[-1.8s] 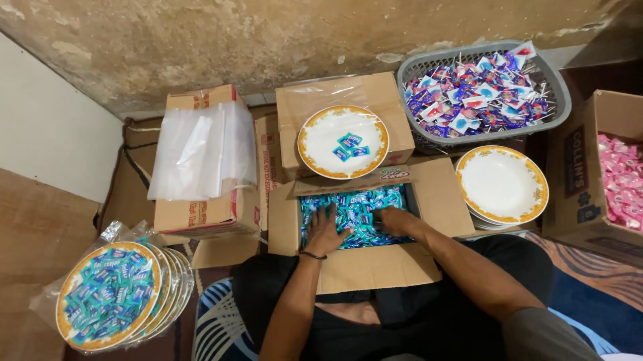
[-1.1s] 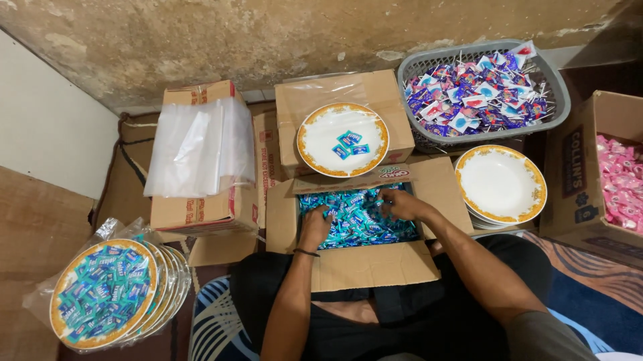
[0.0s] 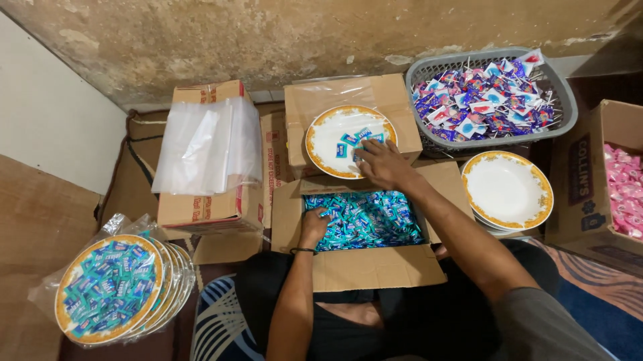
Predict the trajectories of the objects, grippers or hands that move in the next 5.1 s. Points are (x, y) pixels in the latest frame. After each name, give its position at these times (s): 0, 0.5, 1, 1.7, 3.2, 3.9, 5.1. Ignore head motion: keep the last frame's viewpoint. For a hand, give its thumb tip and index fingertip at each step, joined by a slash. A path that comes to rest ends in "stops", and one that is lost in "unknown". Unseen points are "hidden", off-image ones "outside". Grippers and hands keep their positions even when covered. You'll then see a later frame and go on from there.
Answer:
handful of teal wrapped candies: (325, 214) (316, 201) (339, 149) (334, 143) stops
handful of teal wrapped candies: hidden hidden hidden hidden (380, 216) (385, 209) (358, 140)
handful of teal wrapped candies: hidden hidden hidden hidden (324, 215) (324, 214) (305, 183)
left hand: (333, 215)/(329, 209) (321, 205)/(320, 199) (355, 163)/(345, 150) (344, 223)/(339, 208) (326, 213)/(331, 210) (329, 215)/(334, 213) (304, 181)/(305, 172)
right hand: (358, 163)/(354, 153) (381, 224)/(381, 224) (374, 232)/(380, 227) (380, 228)/(382, 208) (385, 221)/(384, 223) (385, 204)/(385, 207) (396, 187)/(390, 185)

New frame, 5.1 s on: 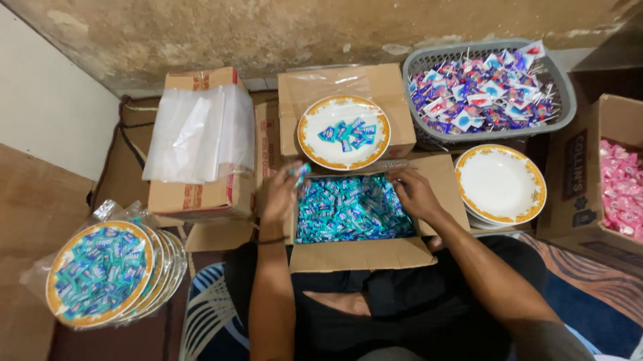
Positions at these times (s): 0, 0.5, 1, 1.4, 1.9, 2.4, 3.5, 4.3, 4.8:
white plate with orange rim: (344, 132) (344, 132) (344, 132) (344, 132) (344, 132) (344, 132) (353, 135) (363, 142) (373, 132)
clear plastic bag: (328, 83) (328, 83) (328, 83) (328, 83) (328, 83) (328, 83) (328, 83) (348, 85) (334, 69)
handful of teal wrapped candies: (300, 174) (328, 144) (342, 148) (342, 148) (342, 148) hidden hidden hidden hidden
handful of teal wrapped candies: hidden hidden hidden (375, 206) (386, 162) (356, 144) (364, 139) hidden hidden
handful of teal wrapped candies: hidden hidden hidden (329, 208) (325, 208) (314, 204) (341, 144) hidden hidden
left hand: (298, 172)/(300, 163) (324, 148)/(323, 132) (344, 224)/(336, 205) (332, 208)/(335, 205) (329, 209)/(325, 205) (318, 204)/(322, 203) (311, 108)/(305, 109) (312, 94)/(318, 93) (307, 68)/(315, 57)
right hand: (393, 181)/(387, 179) (374, 201)/(371, 197) (377, 217)/(368, 213) (378, 210)/(378, 210) (389, 162)/(382, 165) (358, 155)/(353, 148) (393, 124)/(396, 121) (396, 124)/(395, 118) (392, 79)/(409, 58)

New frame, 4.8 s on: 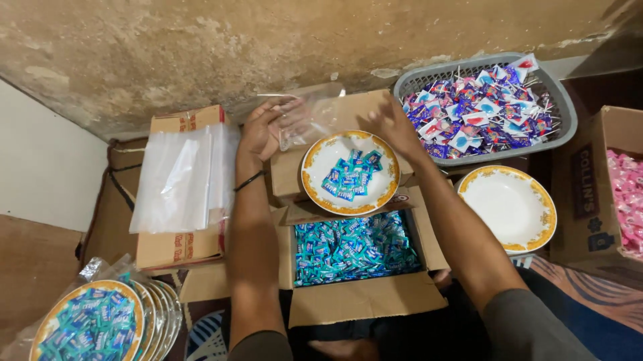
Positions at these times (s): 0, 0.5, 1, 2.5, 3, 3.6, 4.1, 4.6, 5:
clear plastic bag: (306, 115) (360, 106) (572, 148) outside hidden hidden hidden hidden hidden
stack of translucent plastic bags: (185, 178) (185, 178) (185, 178) (185, 178) (185, 178) (203, 168) (212, 161) (213, 156) (213, 151)
left hand: (283, 110)/(290, 99) (319, 92)/(316, 84) (508, 129)/(512, 110) (409, 196)/(416, 178) (250, 209)/(232, 175) (219, 195)/(218, 178) (199, 196)/(196, 175) (187, 194)/(177, 177) (200, 196)/(176, 180)
right hand: (369, 115)/(385, 91) (405, 92)/(407, 101) (591, 164)/(605, 149) outside (248, 181)/(244, 173) (252, 181)/(261, 172) (256, 172)/(259, 169) (261, 158)/(267, 157) (249, 162)/(254, 159)

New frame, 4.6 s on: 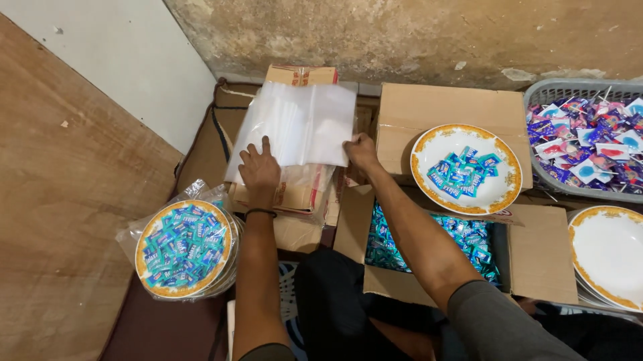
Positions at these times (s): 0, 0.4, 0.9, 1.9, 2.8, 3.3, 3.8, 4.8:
clear plastic bag: hidden hidden hidden hidden hidden hidden (317, 137) (554, 97)
stack of translucent plastic bags: (296, 126) (300, 123) (302, 117) (387, 68) (273, 131) (293, 134) (287, 145) (353, 168)
left hand: (270, 158)/(265, 140) (282, 164)/(262, 142) (281, 164)/(275, 135) (363, 109)/(364, 111) (274, 152)/(268, 156) (283, 162)/(237, 161) (323, 184)/(291, 158) (444, 148)/(438, 114)
right hand: (343, 142)/(349, 142) (336, 143)/(339, 142) (356, 112)/(352, 109) (429, 69)/(435, 66) (338, 135)/(337, 139) (342, 154)/(343, 159) (344, 154)/(341, 153) (573, 137)/(576, 143)

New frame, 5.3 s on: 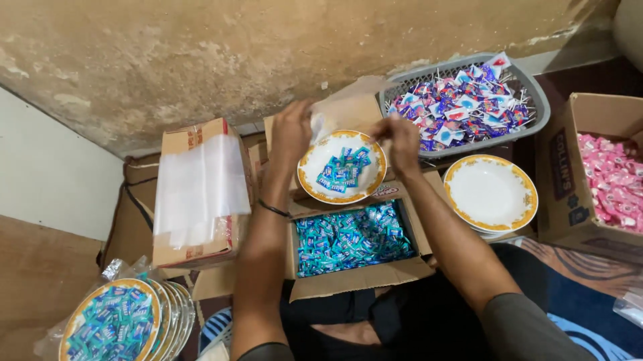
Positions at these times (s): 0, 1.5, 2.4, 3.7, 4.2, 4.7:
clear plastic bag: (347, 105) (342, 113) (341, 112) (337, 122) (332, 118) (326, 121)
left hand: (309, 113)/(319, 102) (304, 102)/(307, 98) (332, 121)/(329, 102) (303, 123)/(305, 132) (300, 120)/(302, 122) (293, 122)/(287, 124)
right hand: (395, 111)/(371, 130) (377, 98)/(377, 93) (359, 106)/(354, 102) (376, 123)/(375, 118) (370, 113)/(367, 102) (358, 114)/(360, 106)

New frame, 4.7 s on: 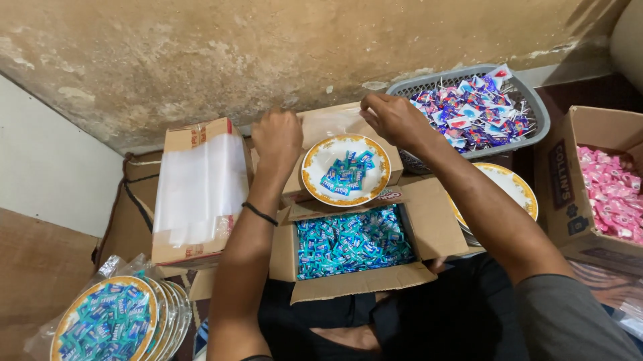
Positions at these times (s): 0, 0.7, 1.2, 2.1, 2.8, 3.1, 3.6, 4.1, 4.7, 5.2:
clear plastic bag: (332, 122) (339, 123) (326, 67) (336, 115) (336, 121) (339, 122) (338, 123) (341, 129) (341, 132) (341, 134)
left hand: (298, 123)/(292, 125) (293, 142)/(300, 135) (301, 122)/(297, 121) (307, 148)/(301, 145) (300, 145)/(301, 139) (301, 152)/(305, 149) (303, 162)/(305, 152) (311, 168)/(293, 155) (305, 159)/(297, 155) (305, 160)/(298, 153)
right hand: (364, 116)/(365, 108) (385, 123)/(373, 113) (367, 112)/(369, 104) (374, 138)/(380, 129) (374, 129)/(376, 122) (375, 136)/(374, 130) (382, 145)/(381, 141) (381, 149)/(388, 149) (381, 149)/(384, 155) (385, 143)/(381, 146)

